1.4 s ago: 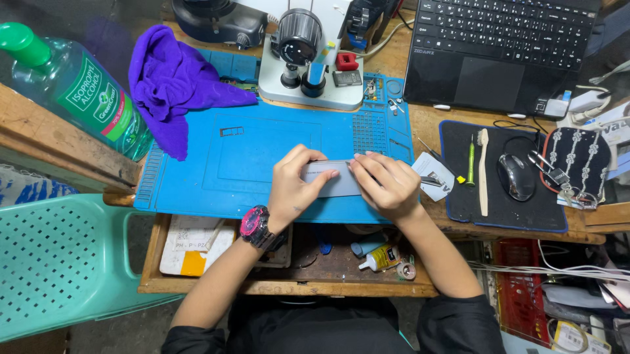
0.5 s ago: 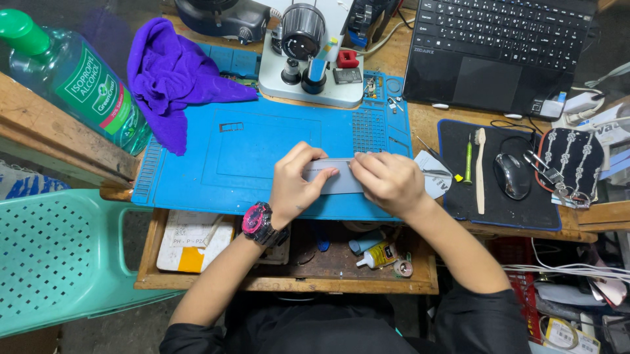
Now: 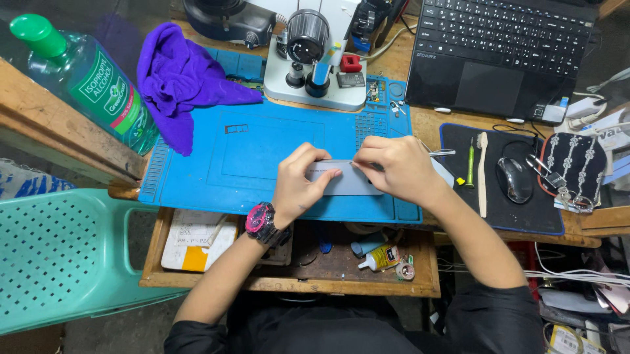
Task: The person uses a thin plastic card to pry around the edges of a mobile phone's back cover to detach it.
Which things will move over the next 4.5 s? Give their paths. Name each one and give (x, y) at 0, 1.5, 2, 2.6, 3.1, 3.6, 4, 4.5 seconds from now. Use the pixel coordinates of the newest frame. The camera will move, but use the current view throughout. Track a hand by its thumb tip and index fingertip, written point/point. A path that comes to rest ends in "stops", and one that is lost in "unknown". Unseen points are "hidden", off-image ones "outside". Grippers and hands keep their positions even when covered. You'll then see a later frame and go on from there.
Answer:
metal tweezers: (429, 153) (415, 151) (431, 177) (430, 157) (426, 141) (433, 184) (427, 191) (426, 193)
right hand: (356, 166)/(359, 165) (355, 167)/(359, 163) (367, 178)/(361, 166) (360, 167)/(361, 166) (359, 169)/(364, 162) (365, 178)/(362, 170) stops

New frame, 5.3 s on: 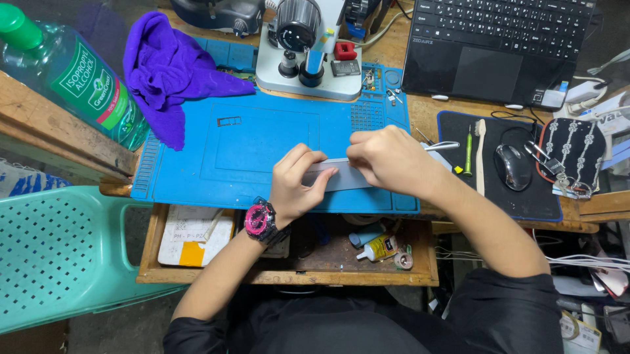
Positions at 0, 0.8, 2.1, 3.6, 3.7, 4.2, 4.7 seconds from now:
metal tweezers: (426, 148) (431, 158) (421, 189) hidden hidden (428, 180) (419, 184)
right hand: (358, 165)/(358, 164) (356, 172)/(353, 164) (363, 177)/(358, 167) (376, 165)/(379, 159) (402, 159)/(403, 152) (444, 165)/(439, 144) (426, 175)/(416, 161)

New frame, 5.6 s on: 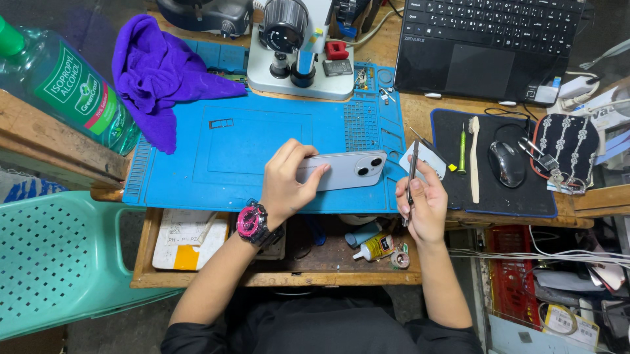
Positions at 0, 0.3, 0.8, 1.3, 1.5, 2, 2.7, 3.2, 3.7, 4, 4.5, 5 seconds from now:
metal tweezers: (411, 181) (411, 183) (409, 180) (407, 176) (406, 178) (405, 181) (408, 162) (409, 148) (408, 169) (401, 182) (401, 176) (409, 154)
right hand: (413, 180)/(410, 159) (417, 181)/(415, 161) (374, 178)/(372, 169) (350, 173)/(344, 158) (348, 171)/(343, 160) (348, 169)/(342, 160) (350, 171)/(341, 160) (347, 168)/(340, 162) (348, 171)/(344, 159) (347, 166)/(345, 161) (346, 169)/(343, 161) (351, 173)/(346, 166)

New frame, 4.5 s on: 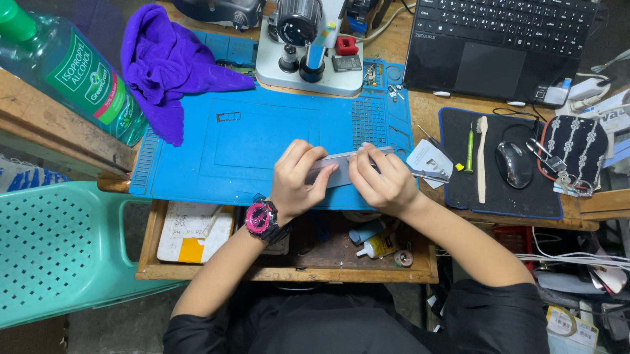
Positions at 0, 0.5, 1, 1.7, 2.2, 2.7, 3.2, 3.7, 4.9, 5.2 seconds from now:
metal tweezers: (415, 173) (424, 151) (426, 143) (420, 165) (420, 133) (424, 158) (425, 161) (426, 134) (427, 173) (432, 160)
right hand: (358, 165)/(355, 156) (363, 168)/(358, 161) (363, 162)/(360, 157) (360, 171)/(353, 160) (359, 156)/(356, 156) (362, 166)/(355, 153) (366, 168)/(357, 159) (364, 155)/(364, 156) (371, 167)/(364, 157) (375, 170)/(367, 160)

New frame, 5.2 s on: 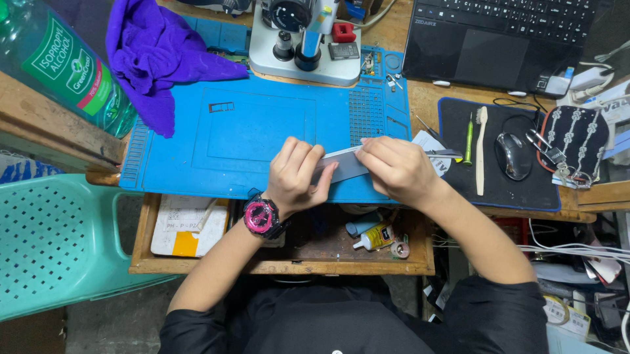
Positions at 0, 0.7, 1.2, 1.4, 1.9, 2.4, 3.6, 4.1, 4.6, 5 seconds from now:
light gray smartphone: (342, 164) (340, 165) (342, 164) (342, 164) (342, 165) (342, 165) (337, 166) (334, 175) (357, 165) (340, 164)
metal tweezers: (429, 153) (431, 127) (433, 156) (431, 159) (437, 142) (438, 119) hidden hidden hidden hidden
left hand: (331, 162)/(323, 150) (330, 162)/(322, 150) (330, 161)/(322, 149) (330, 162)/(321, 148) (331, 161)/(322, 149) (332, 162)/(323, 150) (329, 143)/(312, 146) (348, 197)/(332, 150) (370, 177)/(334, 160) (342, 159)/(341, 145)
right hand: (372, 163)/(363, 153) (366, 151)/(362, 149) (366, 158)/(363, 149) (366, 156)/(365, 149) (375, 160)/(369, 153) (370, 152)/(367, 146) (393, 164)/(392, 157) (398, 179)/(397, 171) (405, 172)/(406, 164) (371, 151)/(372, 144)

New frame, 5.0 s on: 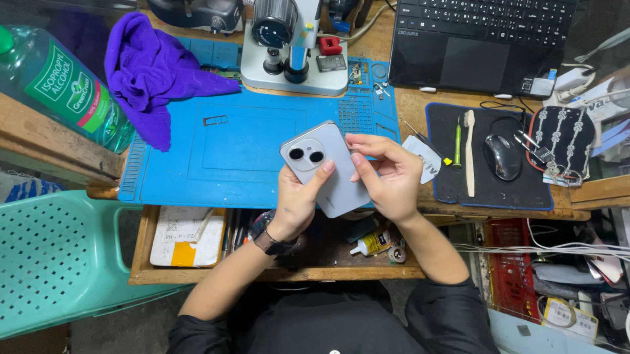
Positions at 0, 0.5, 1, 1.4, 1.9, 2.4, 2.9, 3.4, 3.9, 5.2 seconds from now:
light gray smartphone: (327, 170) (316, 163) (321, 179) (320, 184) (322, 185) stops
left hand: (328, 166)/(327, 152) (306, 162)/(306, 145) (311, 179)/(299, 169) (314, 182)/(297, 176) (317, 183)/(300, 177) stops
right hand: (355, 157)/(355, 150) (360, 167)/(360, 162) (360, 170)/(361, 167) (357, 168)/(361, 165) (355, 171)/(354, 166) (354, 170)/(352, 165) (362, 172)/(353, 161) (354, 166)/(350, 159) (353, 165)/(352, 159) (362, 167)/(352, 161)

